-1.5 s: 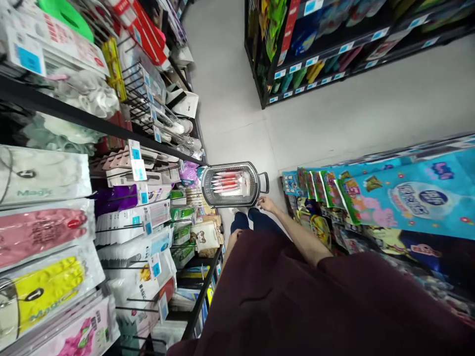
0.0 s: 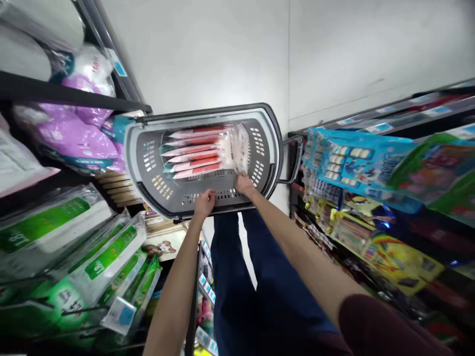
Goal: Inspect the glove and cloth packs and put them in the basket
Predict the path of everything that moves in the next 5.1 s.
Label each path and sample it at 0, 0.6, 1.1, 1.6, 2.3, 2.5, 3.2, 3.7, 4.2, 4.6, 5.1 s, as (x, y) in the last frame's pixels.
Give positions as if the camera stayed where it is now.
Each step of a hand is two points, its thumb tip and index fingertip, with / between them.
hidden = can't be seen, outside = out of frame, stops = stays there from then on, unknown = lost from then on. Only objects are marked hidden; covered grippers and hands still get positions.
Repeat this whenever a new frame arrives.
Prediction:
left hand: (213, 197)/(216, 193) outside unknown

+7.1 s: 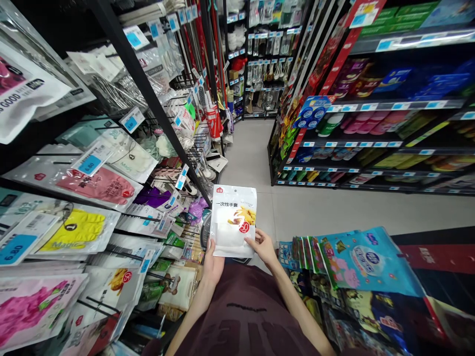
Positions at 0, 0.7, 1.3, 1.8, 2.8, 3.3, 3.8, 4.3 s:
white pack of disposable gloves: (234, 222) (234, 220) (237, 223) (233, 235) (239, 245) (241, 246) stops
left hand: (213, 238)/(216, 229) (213, 236)/(217, 227) (214, 237)/(217, 231) (221, 238)/(220, 231) (227, 241)/(227, 236) (232, 241)/(232, 236) stops

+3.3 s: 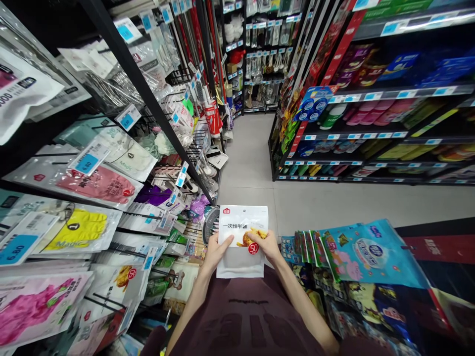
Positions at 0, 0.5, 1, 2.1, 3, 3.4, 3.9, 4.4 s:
white pack of disposable gloves: (242, 241) (242, 242) (243, 243) (241, 228) (231, 227) stops
left hand: (233, 237)/(233, 232) (233, 236)/(234, 234) (236, 237)/(235, 235) (236, 242)/(233, 236) (221, 234)/(222, 233) (219, 233)/(222, 234) (215, 233)/(220, 237) (214, 234)/(220, 241)
right hand: (249, 234)/(248, 230) (250, 232)/(248, 230) (253, 230)/(250, 231) (249, 234)/(249, 233) (246, 231)/(243, 229) (248, 229)/(244, 228) (250, 228)/(247, 237) (252, 229)/(252, 241)

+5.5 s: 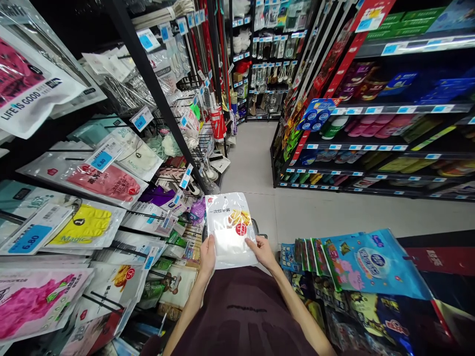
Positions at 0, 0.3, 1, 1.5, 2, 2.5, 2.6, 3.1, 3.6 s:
white pack of disposable gloves: (231, 230) (231, 229) (235, 227) (240, 230) (247, 237) (248, 237) (248, 238) (251, 241) (252, 241)
left hand: (212, 236)/(218, 242) (213, 235)/(218, 243) (217, 233)/(222, 239) (222, 235)/(224, 246) (228, 237)/(228, 249) (229, 239)/(227, 250) (230, 239)/(228, 250) stops
right hand: (247, 240)/(243, 241) (248, 239)/(244, 240) (248, 240)/(248, 245) (254, 237)/(254, 246) (258, 235)/(254, 239) (258, 234)/(254, 233) (259, 232)/(255, 232) (260, 230)/(257, 230) (260, 229)/(260, 228)

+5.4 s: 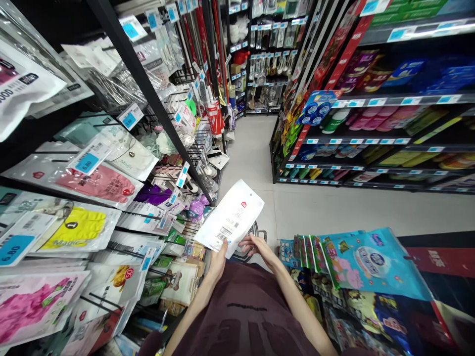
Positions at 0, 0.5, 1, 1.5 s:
right hand: (250, 232)/(243, 238) (262, 231)/(257, 228) (268, 230)/(259, 228) (264, 230)/(256, 228)

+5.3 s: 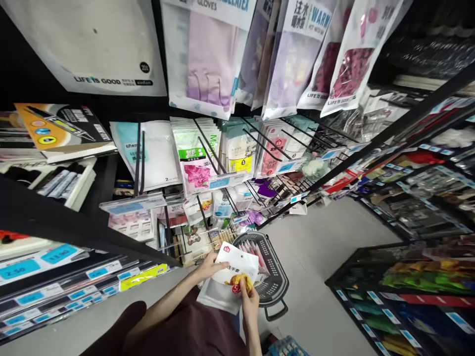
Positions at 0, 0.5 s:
white pack of disposable gloves: (229, 278) (215, 274)
left hand: (228, 265)/(227, 266) (210, 258)/(211, 255)
right hand: (242, 281)/(240, 278) (225, 278)/(225, 272)

